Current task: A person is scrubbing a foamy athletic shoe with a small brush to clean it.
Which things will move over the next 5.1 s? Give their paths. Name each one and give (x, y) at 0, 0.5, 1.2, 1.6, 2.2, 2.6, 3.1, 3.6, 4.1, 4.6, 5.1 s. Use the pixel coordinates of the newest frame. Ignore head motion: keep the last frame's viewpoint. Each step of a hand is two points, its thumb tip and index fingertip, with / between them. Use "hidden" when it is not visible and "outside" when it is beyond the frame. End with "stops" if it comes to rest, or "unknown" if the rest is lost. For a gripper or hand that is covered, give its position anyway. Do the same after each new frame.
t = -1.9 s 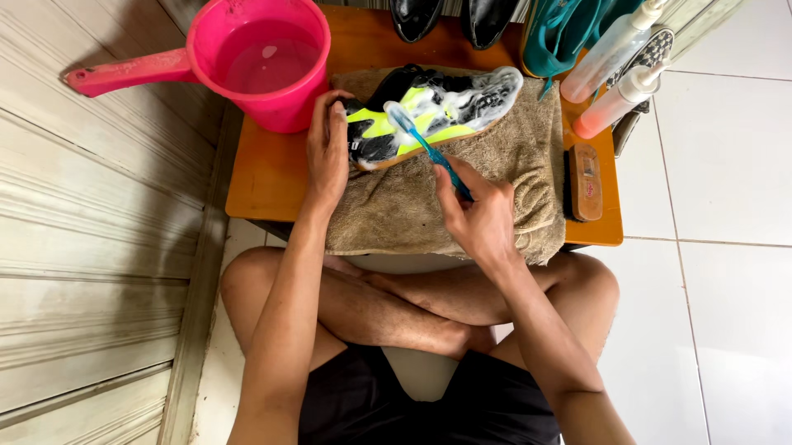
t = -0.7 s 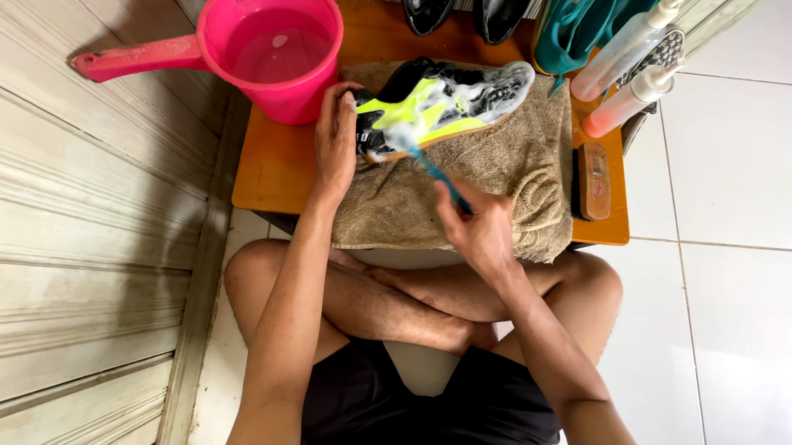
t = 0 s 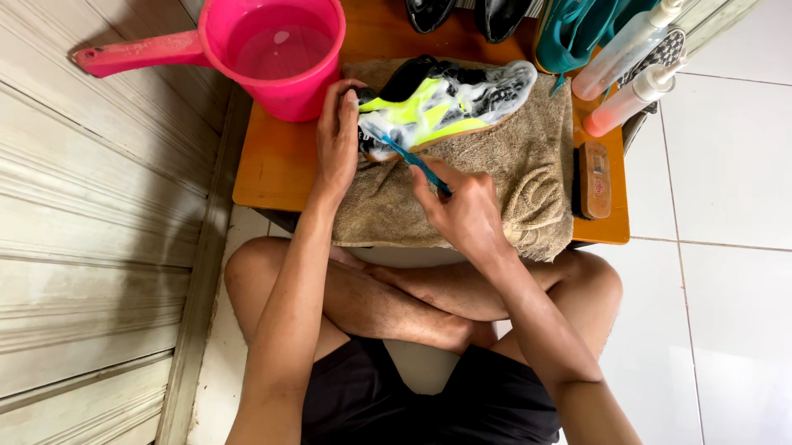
blue toothbrush: (411, 158) (430, 160) (463, 143) (468, 148) (490, 139) (491, 136) (537, 146) (529, 139) (539, 133) (551, 125) (540, 133)
right hand: (415, 170)/(416, 157) (437, 176)/(438, 165) (469, 160)/(460, 161) (477, 164)/(464, 167) (495, 152)/(481, 158) (500, 152)/(481, 162) (546, 157)/(526, 171) (532, 148)/(526, 151) (543, 139)/(537, 142) (552, 137)/(547, 138) (540, 144)/(535, 144)

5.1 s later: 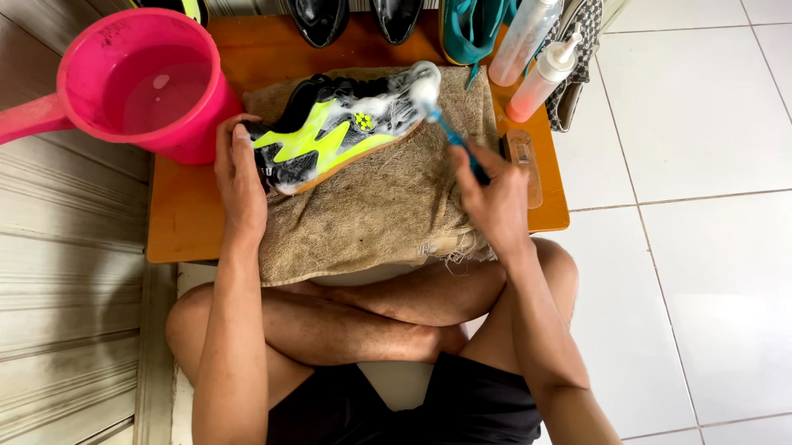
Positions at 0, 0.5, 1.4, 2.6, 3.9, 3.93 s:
blue toothbrush: (453, 136) (439, 145) (455, 126) (424, 155) (391, 158) (398, 156)
right hand: (453, 148)/(453, 147) (444, 158)/(440, 155) (455, 132)/(457, 138) (430, 164)/(428, 166) (393, 173)/(393, 171) (393, 175)/(393, 173)

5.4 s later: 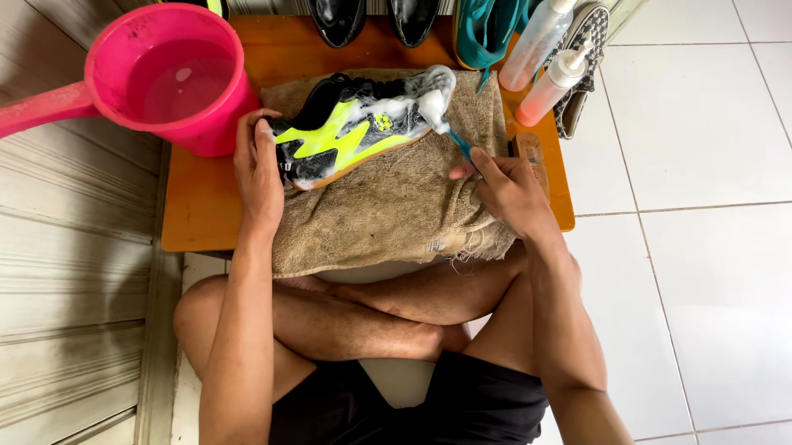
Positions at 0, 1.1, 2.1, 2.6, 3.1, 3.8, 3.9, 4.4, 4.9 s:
blue toothbrush: (464, 147) (475, 120) (463, 122) (464, 110) (466, 129) (458, 142) (451, 144) (451, 139) (471, 123)
right hand: (474, 154)/(452, 178) (480, 129)/(478, 137) (474, 132)/(468, 131) (474, 120)/(468, 123) (473, 138)/(469, 143) (459, 150)/(457, 158) (453, 152)/(453, 159) (450, 145)/(453, 152) (474, 132)/(472, 137)

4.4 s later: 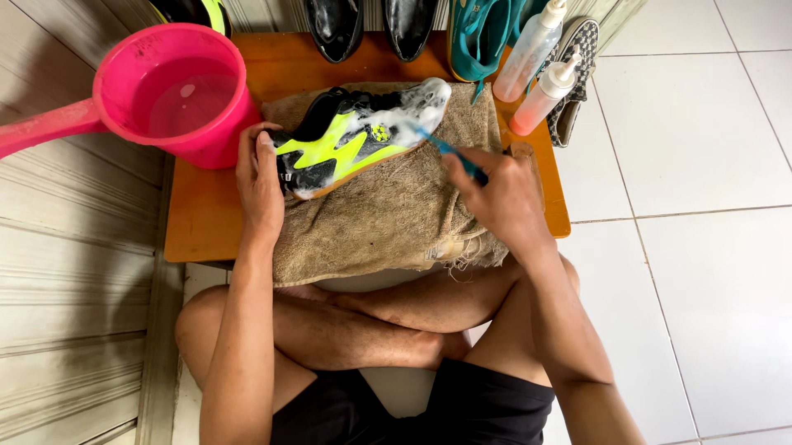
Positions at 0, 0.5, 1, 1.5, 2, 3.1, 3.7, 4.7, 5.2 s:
blue toothbrush: (445, 150) (465, 134) (487, 103) (467, 122) (469, 119) (442, 156) (412, 168) (417, 164) (399, 170)
right hand: (445, 156)/(448, 162) (468, 142)/(466, 147) (496, 114)/(490, 121) (471, 131)/(472, 138) (471, 130)/(473, 134) (444, 167)/(445, 170) (417, 181)/(410, 196) (418, 181)/(425, 174) (400, 183)/(410, 172)

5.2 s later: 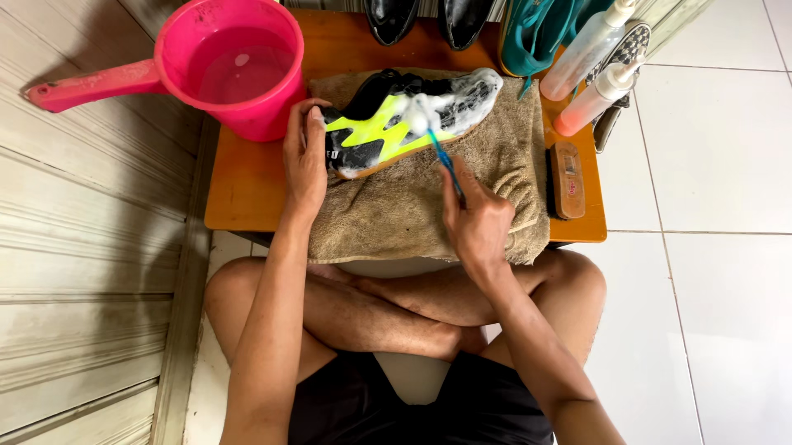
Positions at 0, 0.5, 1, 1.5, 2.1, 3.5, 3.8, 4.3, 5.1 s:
blue toothbrush: (443, 157) (455, 161) (442, 162) (443, 162) (462, 149) (532, 100) (528, 120) (517, 136) (455, 160)
right hand: (444, 171)/(453, 161) (462, 178)/(454, 163) (443, 180)/(441, 167) (445, 181)/(444, 166) (461, 164)/(462, 154) (537, 109)/(534, 105) (534, 130)/(531, 122) (524, 145)/(520, 139) (458, 176)/(453, 166)

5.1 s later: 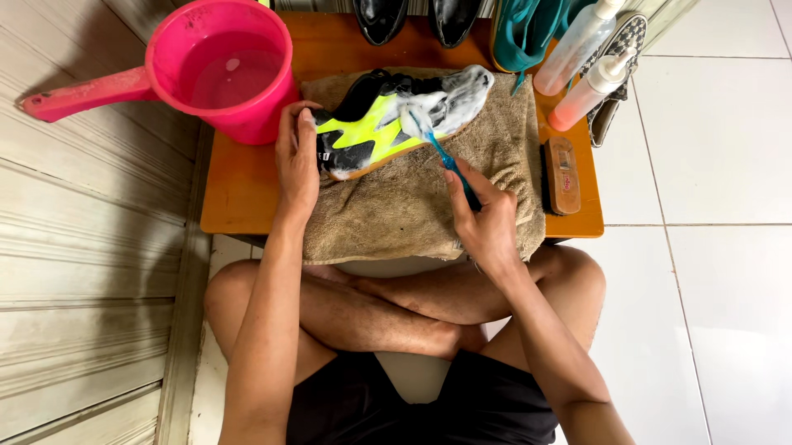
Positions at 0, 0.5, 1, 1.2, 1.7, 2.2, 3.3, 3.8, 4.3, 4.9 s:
blue toothbrush: (447, 159) (485, 146) (473, 152) (497, 138) (529, 107) (514, 98) (493, 120) (470, 157) (451, 159) (425, 169)
right hand: (450, 175)/(445, 165) (482, 159)/(488, 149) (474, 160)/(476, 153) (502, 144)/(498, 138) (532, 115)/(528, 108) (519, 107)/(516, 101) (502, 131)/(498, 122) (474, 168)/(473, 162) (452, 174)/(446, 167) (430, 180)/(431, 166)

